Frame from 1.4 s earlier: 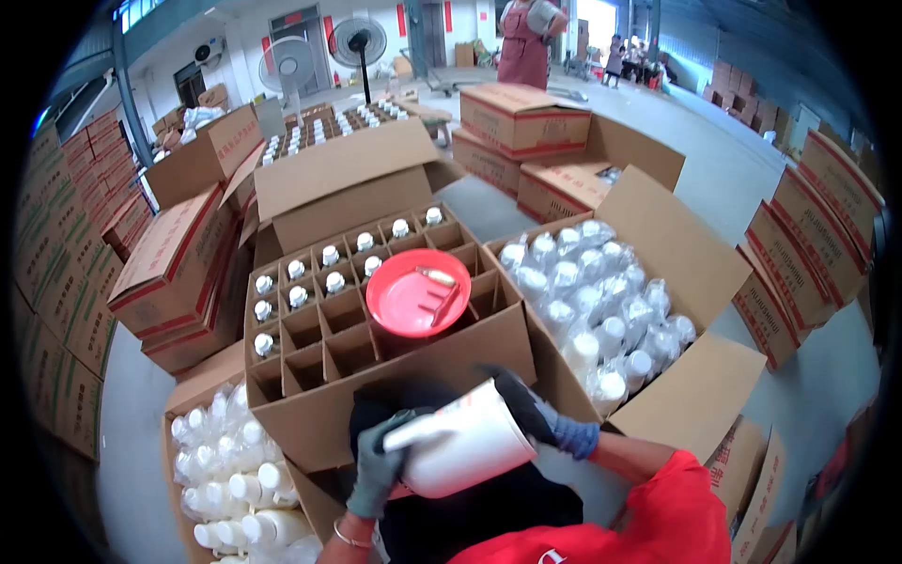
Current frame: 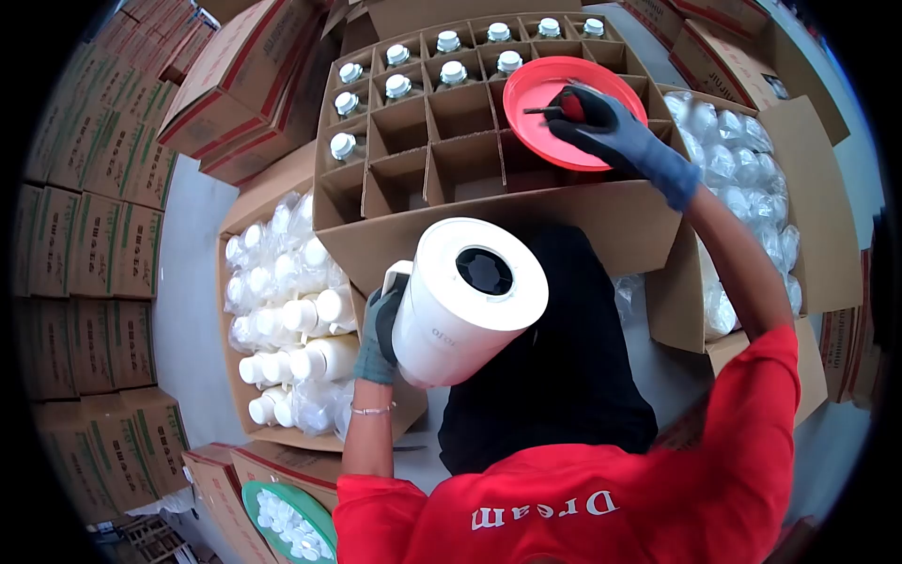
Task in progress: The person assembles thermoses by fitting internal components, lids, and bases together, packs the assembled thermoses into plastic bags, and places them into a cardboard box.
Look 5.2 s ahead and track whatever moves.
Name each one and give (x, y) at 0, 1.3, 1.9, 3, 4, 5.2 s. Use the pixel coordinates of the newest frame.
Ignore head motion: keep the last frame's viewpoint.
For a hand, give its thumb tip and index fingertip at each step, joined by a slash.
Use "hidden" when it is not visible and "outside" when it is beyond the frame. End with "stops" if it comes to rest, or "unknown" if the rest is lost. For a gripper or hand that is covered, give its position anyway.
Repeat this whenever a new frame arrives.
white thermos with handle: (459, 306) (481, 291) (510, 368) (522, 392) stops
red two-pronged wrench: (567, 107) (587, 243) (605, 131) stops
clear plastic bag: hidden hidden hidden (719, 166) (386, 204) (461, 270)
clear plastic bag: hidden hidden hidden (729, 226) (576, 242) (623, 309)
left hand: (415, 296)/(421, 288) (435, 317)/(444, 296) (553, 373)/(533, 297) (621, 302)/(629, 195) (406, 217)/(386, 189) (423, 346)/(428, 320)
right hand: (568, 136)/(561, 117) (575, 260)/(559, 285) (712, 210)/(725, 190) (792, 118)/(761, 90) (468, 214)/(452, 185) (578, 285)/(581, 275)

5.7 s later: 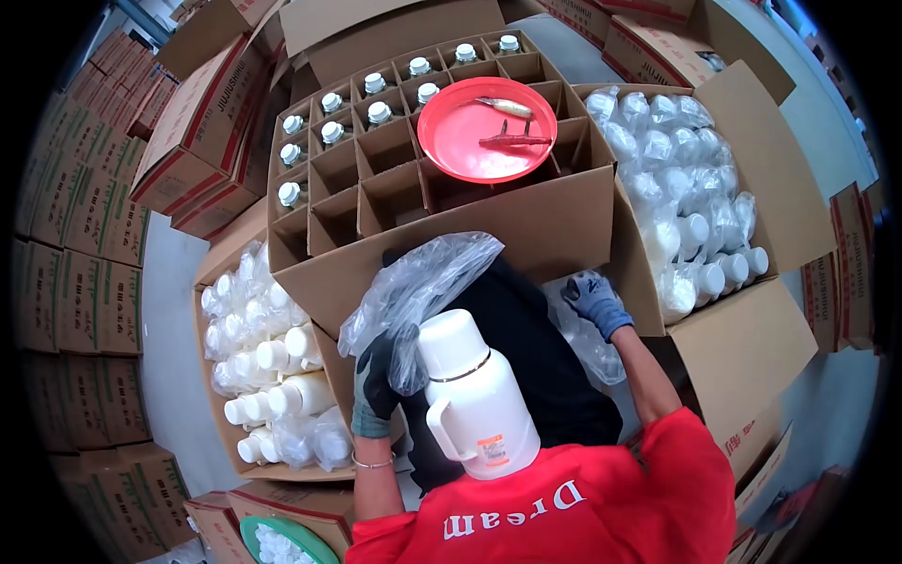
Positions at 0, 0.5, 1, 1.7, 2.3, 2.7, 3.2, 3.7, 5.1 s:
white thermos with handle: (476, 398) (476, 398) (476, 398) (411, 392) (708, 258) (678, 297) stops
clear plastic bag: (416, 293) (411, 315) (473, 397) (400, 402) (710, 265) (678, 299) stops
pale lavender thermos body: (706, 282) (706, 282) (706, 282) (706, 280) (810, 267) (767, 214) (499, 371) (485, 370) (482, 389)
round thermos base with black center: hidden hidden hidden hidden hidden hidden (488, 335) (479, 337) (467, 362)
pale lavender cup lid: (710, 279) (710, 279) (710, 279) (711, 277) (837, 294) (812, 271) hidden hidden hidden
left hand: (407, 363)/(394, 336) (402, 385)/(400, 365) (435, 492)/(445, 477) (402, 396)/(403, 396) (701, 285)/(700, 282) (688, 257)/(683, 249) (428, 311)/(457, 321) (452, 325)/(455, 319) (408, 357)/(418, 334)
right hand: (564, 294)/(568, 279) (519, 321)/(509, 295) (569, 460)/(557, 448) (691, 311)/(693, 312) (795, 321)/(800, 318) (753, 316)/(759, 294) (573, 346)/(571, 309) (698, 274)/(700, 271) (510, 345)/(499, 332)

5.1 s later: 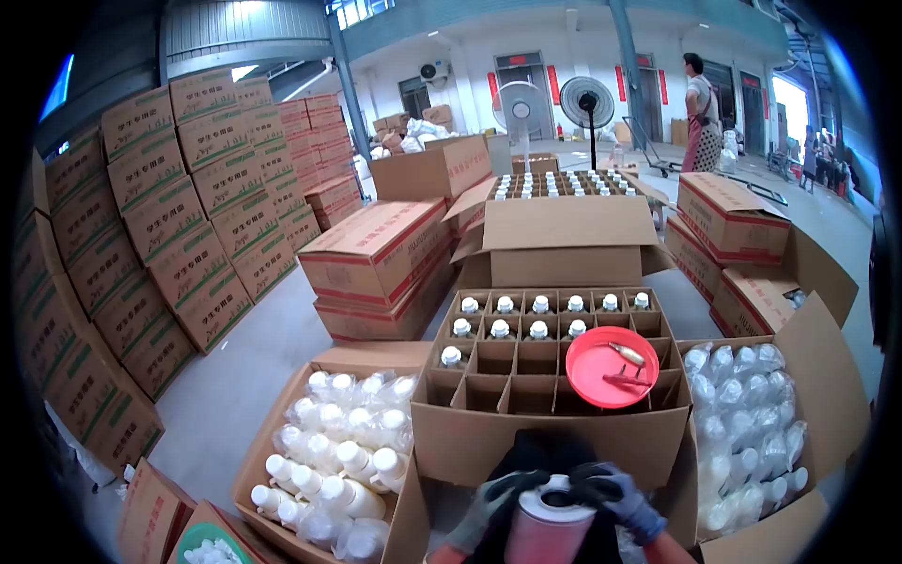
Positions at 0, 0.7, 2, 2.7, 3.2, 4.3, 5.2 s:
pale lavender thermos body: (550, 530) (547, 518) (547, 518) (537, 481) (542, 467) (484, 518) (491, 503)
round thermos base with black center: (557, 501) (557, 485) (577, 389) (596, 369) stops
silver glass liner with white stopper: (576, 329) (576, 329) (576, 329) (575, 328) (537, 357) hidden (518, 494)
pale lavender cup lid: hidden hidden hidden hidden hidden (591, 461) (620, 379)
left hand: (521, 485)/(532, 475) (515, 485)/(523, 466) (539, 458)/(552, 432) (549, 469)/(567, 448) (508, 369)/(524, 358) (457, 543)/(452, 516) (468, 528)/(468, 501)
right hand: (588, 497)/(584, 489) (591, 486)/(589, 473) (584, 380)/(585, 374) (571, 332)/(575, 321) (564, 379)/(561, 336) (599, 498)/(592, 454) (520, 511)/(517, 451)

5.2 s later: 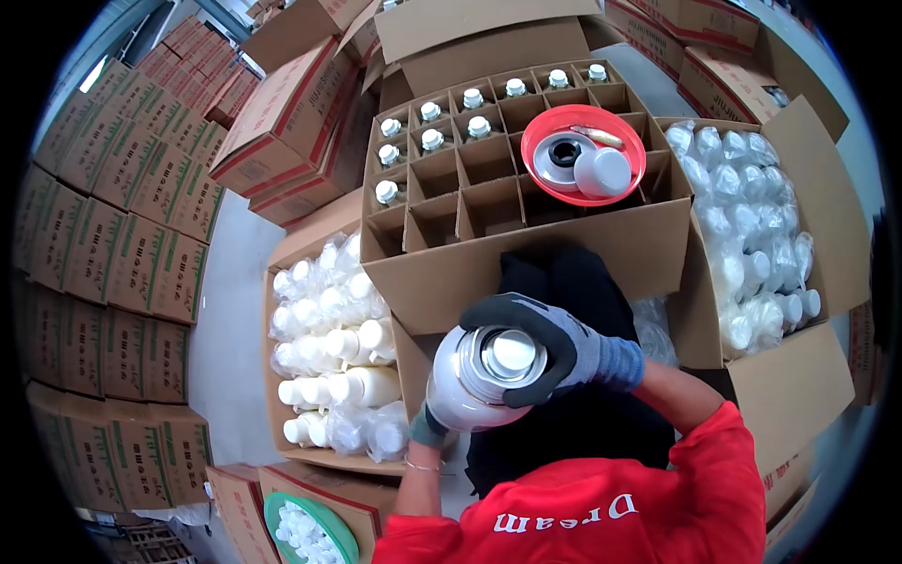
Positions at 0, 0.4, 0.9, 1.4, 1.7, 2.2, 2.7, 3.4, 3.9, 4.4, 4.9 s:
pale lavender thermos body: (479, 378) (480, 370) (475, 356) (524, 346) (520, 333) (481, 302) (489, 291) (527, 329) (549, 373) (549, 373) (561, 396)
round thermos base with black center: (562, 158) (562, 158) (562, 158) (562, 158) (562, 158) (562, 158) (562, 158) (562, 158) (523, 160) (561, 272) (553, 358)
silver glass liner with white stopper: (510, 352) (493, 341) (507, 306) (526, 287) (536, 277) (552, 261) hidden hidden (548, 347) hidden hidden
pale lavender cup lid: (602, 172) (602, 172) (602, 172) (602, 172) (602, 172) (592, 156) (602, 272) (600, 392) (557, 439) (557, 439) (570, 439)
left hand: (474, 396)/(463, 362) (490, 395)/(480, 366) (478, 394)/(469, 369) (478, 332)/(484, 298) (459, 355)/(464, 311) (414, 331)/(439, 314) (438, 336)/(440, 317) (470, 360)/(473, 341) (494, 240)/(516, 225) (560, 337)/(572, 277) (545, 405)/(557, 340)
right hand: (510, 404)/(479, 317) (494, 383)/(471, 297) (489, 360)/(476, 261) (589, 417)/(585, 362) (593, 391)/(588, 332) (598, 190)/(588, 134) (618, 308)/(592, 225) (606, 209)/(599, 193) (543, 184)/(521, 147) (571, 281)/(553, 250) (536, 319)/(523, 313)

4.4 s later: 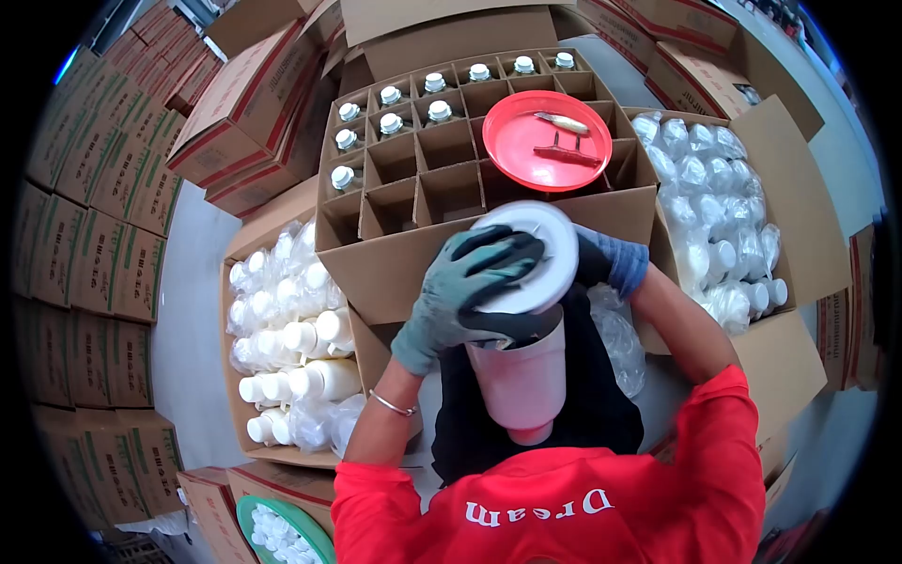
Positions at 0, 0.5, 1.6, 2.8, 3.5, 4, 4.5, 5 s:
red two-pronged wrench: (567, 155) (567, 155) (567, 155) (567, 155) (567, 155) (567, 155) (549, 217) (519, 308)
pale lavender thermos body: (519, 371) (529, 386) (521, 389) (554, 416) (562, 342) (525, 332) (449, 314) (443, 327)
round thermos base with black center: (526, 258) (518, 347) (513, 340) hidden hidden hidden (477, 281) (476, 307)
pale lavender cup lid: (530, 433) (540, 430) (535, 429) hidden (442, 366) hidden hidden hidden
left hand: (526, 326)/(538, 262) (513, 396)/(522, 328) (507, 373)/(514, 322) (529, 396)/(531, 373) (535, 356)/(557, 325) (455, 328)/(464, 293) (397, 316)/(401, 306) (404, 293)/(418, 297)
right hand: (535, 267)/(516, 235) (499, 307)/(485, 301) (522, 355)/(494, 301) (622, 389)/(606, 362) (634, 293)/(611, 265) (589, 311)/(568, 246) (552, 154)/(549, 138) (528, 306)/(488, 305)

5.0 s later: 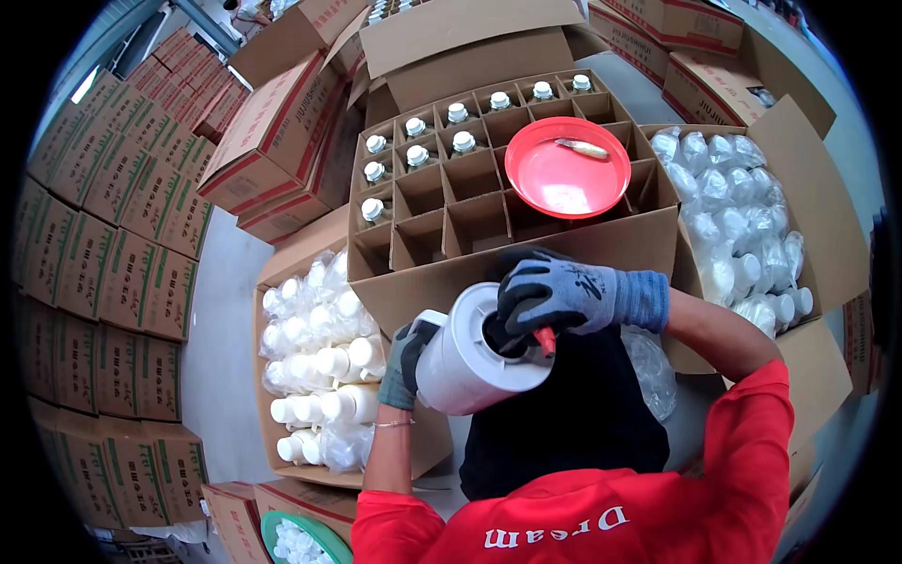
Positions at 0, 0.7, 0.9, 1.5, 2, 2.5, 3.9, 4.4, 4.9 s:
red two-pronged wrench: (543, 338) (562, 281) (591, 215) (587, 186) stops
pale lavender thermos body: (472, 355) (483, 335) (471, 323) (555, 420) (553, 429) (553, 429) (553, 429) (473, 453) (362, 419)
round thermos base with black center: (503, 336) (507, 311) (509, 303) hidden hidden hidden hidden hidden hidden
pale lavender cup lid: hidden (371, 363) (420, 357) (550, 335) (532, 356) (532, 356) (532, 356) (390, 433) hidden
clear plastic bag: hidden hidden hidden hidden (766, 237) (648, 178) (572, 407) (482, 448) (367, 420)
left hand: (434, 324)/(447, 327) (445, 337)/(450, 322) (392, 310)/(401, 292) (545, 392)/(537, 363) (480, 381)/(460, 339) (668, 321)/(620, 200) (492, 498)/(499, 481) (443, 482)/(447, 468) (373, 444)/(358, 442)
right hand: (551, 336)/(512, 337) (545, 300)/(542, 310) (583, 233)/(580, 245) (730, 214)/(735, 205) (771, 223)/(761, 214) outside (616, 476)/(610, 461) (561, 484)/(537, 466) (449, 416)/(423, 400)

